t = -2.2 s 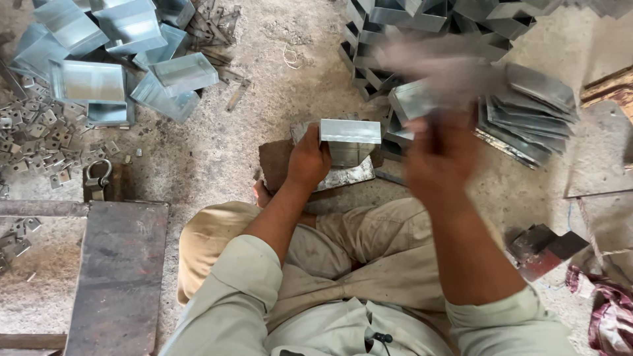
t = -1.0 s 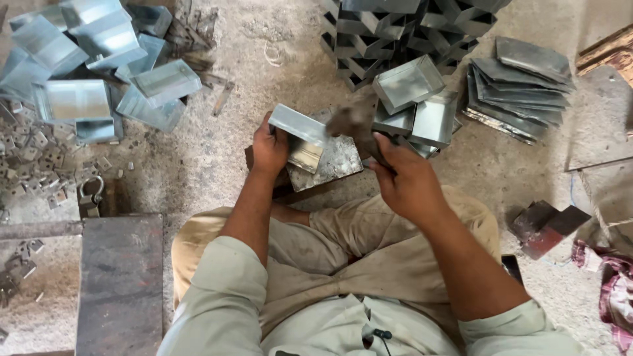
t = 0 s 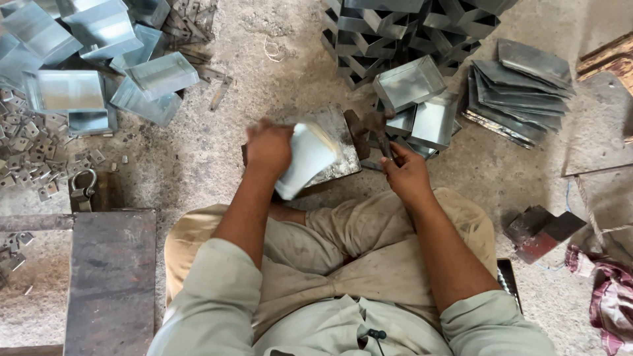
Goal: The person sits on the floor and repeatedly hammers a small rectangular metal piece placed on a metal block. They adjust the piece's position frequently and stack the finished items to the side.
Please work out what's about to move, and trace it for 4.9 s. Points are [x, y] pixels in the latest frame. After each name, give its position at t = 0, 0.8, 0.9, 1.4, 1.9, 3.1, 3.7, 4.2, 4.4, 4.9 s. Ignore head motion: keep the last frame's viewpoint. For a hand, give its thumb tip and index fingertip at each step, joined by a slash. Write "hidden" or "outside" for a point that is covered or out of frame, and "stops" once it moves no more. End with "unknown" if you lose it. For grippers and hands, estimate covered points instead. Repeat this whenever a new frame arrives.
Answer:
hammer: [382, 140] [457, 112] [598, 135] [383, 140] [380, 135] [436, 99] [415, 100] [409, 110] [424, 105] [371, 124]
rectangular sheet-metal tray: [305, 158] [285, 133] [295, 147] [302, 144] [300, 141] [311, 136] [298, 135] [294, 151] stops
left hand: [286, 142]/[293, 132] [277, 131]/[283, 118] [295, 138]/[299, 125] [304, 135]/[310, 130] [300, 139]/[307, 124] [294, 130]/[294, 116] [285, 133]/[286, 125] [282, 140]/[273, 132] [287, 140]/[277, 135] [287, 136]/[278, 136]
right hand: [381, 159]/[383, 143] [440, 135]/[455, 129] [555, 136]/[547, 141] [382, 162]/[395, 130] [381, 156]/[391, 126] [423, 139]/[437, 113] [399, 141]/[416, 109] [410, 141]/[422, 117] [413, 130]/[431, 111] [376, 143]/[380, 117]

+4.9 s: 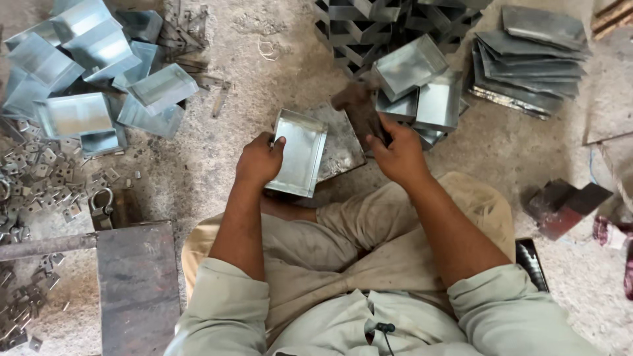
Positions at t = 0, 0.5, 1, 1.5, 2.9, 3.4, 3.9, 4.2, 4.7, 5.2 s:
hammer: [368, 117] [368, 149] [367, 150] [367, 150] [610, 112] [405, 91] [396, 52] [376, 77] [365, 124] [369, 136]
rectangular sheet-metal tray: [296, 153] [282, 145] [124, 59] stops
rectangular sheet-metal tray: [409, 67] [409, 67] [409, 67] [389, 81] [288, 143] [286, 147] [313, 134] [303, 134] [284, 140] [302, 143]
left hand: [282, 138]/[274, 139] [256, 128]/[235, 112] [233, 120]/[231, 114] [269, 128]/[267, 127] [295, 135]/[302, 125] [289, 142]/[295, 122] [306, 125]/[305, 118] [297, 131]/[298, 113] [296, 130]/[304, 117] [324, 160]/[301, 114]
right hand: [371, 136]/[373, 109] [358, 164]/[365, 138] [395, 110]/[409, 77] [392, 105]/[395, 84] [545, 104]/[552, 105] [401, 122]/[411, 103] [389, 98]/[381, 80] [368, 114]/[378, 72] [368, 142]/[370, 118] [377, 154]/[381, 132]

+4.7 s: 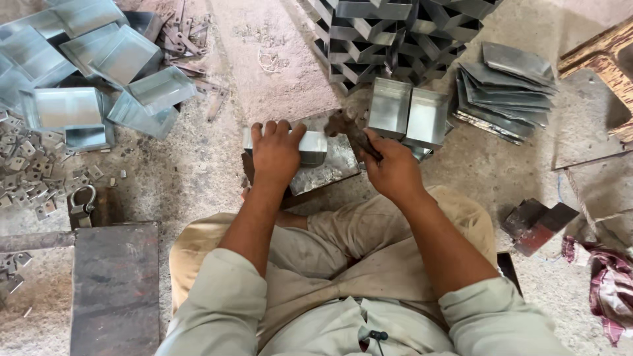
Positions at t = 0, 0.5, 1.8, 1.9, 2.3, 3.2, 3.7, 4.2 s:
hammer: [358, 138] [360, 150] [376, 146] [372, 145] [367, 145] [365, 145] [368, 143] [578, 164]
rectangular sheet-metal tray: [290, 146] [303, 151] [306, 128] [300, 125] [299, 124] [302, 141] [297, 141] [302, 130]
left hand: [293, 140]/[300, 128] [317, 170]/[297, 125] [323, 162]/[276, 107] [320, 160]/[272, 106] [311, 161]/[268, 106] [303, 174]/[286, 114] [324, 155]/[282, 115] [329, 159]/[273, 107]
right hand: [362, 155]/[365, 132] [368, 167]/[373, 146] [382, 173]/[387, 147] [377, 175]/[388, 143] [368, 165]/[372, 140] [372, 162]/[378, 140] [373, 163]/[379, 144] [552, 151]/[540, 154]

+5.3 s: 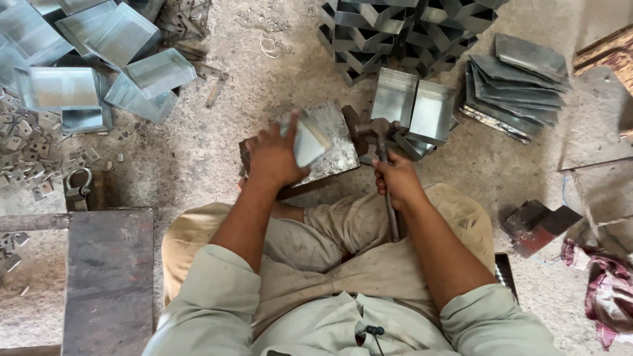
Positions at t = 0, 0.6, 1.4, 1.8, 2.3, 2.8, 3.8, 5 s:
hammer: [382, 151] [388, 149] [422, 148] [383, 135] [362, 149] [409, 129] [580, 215] [386, 142]
rectangular sheet-metal tray: [300, 140] [305, 147] [298, 146] [298, 145] [306, 147] [309, 144] [311, 120] [316, 121]
left hand: [306, 177]/[298, 114] [285, 148]/[273, 132] [297, 140]/[306, 131] [297, 145]/[304, 131] [311, 153]/[302, 118] [311, 178]/[309, 115] [328, 157]/[284, 91] [327, 158]/[287, 97]
right hand: [373, 160]/[376, 162] [376, 160]/[379, 160] [405, 158]/[411, 138] [378, 158]/[389, 130] [366, 170]/[369, 157] [392, 154]/[402, 130] [446, 166]/[463, 138] [379, 165]/[390, 143]

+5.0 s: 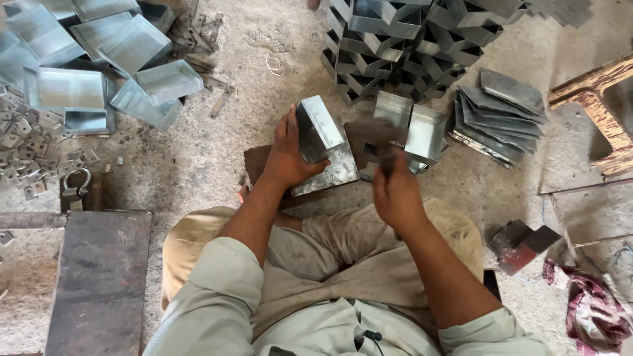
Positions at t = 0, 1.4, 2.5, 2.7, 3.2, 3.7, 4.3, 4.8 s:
hammer: [384, 150] [387, 128] [421, 137] [384, 146] [355, 159] [339, 176] stops
rectangular sheet-metal tray: [318, 129] [303, 145] [314, 129] [313, 129] [286, 146] [219, 103] [110, 34] [110, 34]
rectangular sheet-metal tray: [392, 116] [392, 116] [392, 116] [392, 116] [392, 116] [392, 116] [390, 117] [369, 120]
left hand: [327, 165]/[291, 105] [305, 175]/[298, 119] [326, 166]/[288, 103] [325, 165]/[287, 104] [288, 173]/[282, 127] [250, 125]/[224, 90] [275, 142]/[263, 126] [278, 127]/[274, 132]
right hand: [378, 170]/[388, 150] [377, 152]/[388, 134] [411, 154]/[416, 140] [378, 168]/[385, 149] [351, 174]/[352, 171] [375, 151]/[388, 138] [385, 148]/[383, 134] [388, 134]/[381, 126]

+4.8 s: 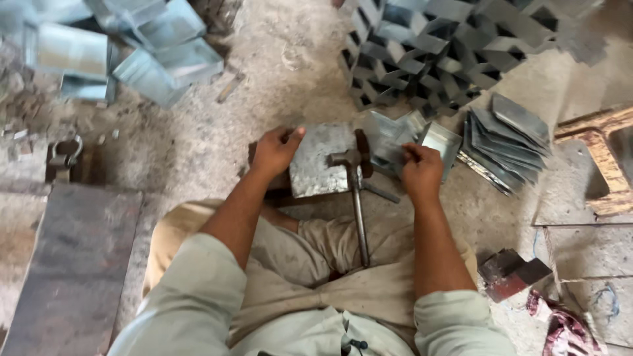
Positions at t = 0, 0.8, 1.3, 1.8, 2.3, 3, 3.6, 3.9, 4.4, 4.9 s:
hammer: [354, 184] [375, 182] [632, 241] [479, 155] [512, 139] [377, 115] [443, 139] [405, 164] [446, 159] outside
rectangular sheet-metal tray: [394, 138] [303, 139] [313, 148] [312, 147] [357, 156] [354, 149] [326, 153] [324, 159] [341, 166] [355, 141]
left hand: [303, 130]/[297, 134] [309, 143]/[317, 125] [321, 147]/[326, 140] [320, 147]/[325, 141] [325, 154]/[330, 133] [335, 143]/[331, 130] [337, 147]/[345, 143] [328, 156]/[339, 143] [328, 196]/[330, 131] [349, 179]/[330, 115]
right hand: [410, 155]/[404, 146] [373, 193]/[374, 181] [560, 188]/[601, 183] [427, 161]/[436, 154] [475, 158]/[491, 155] [378, 155]/[384, 137] [420, 159]/[430, 144] [402, 186]/[409, 166] [429, 178]/[442, 162] [524, 199]/[555, 184]

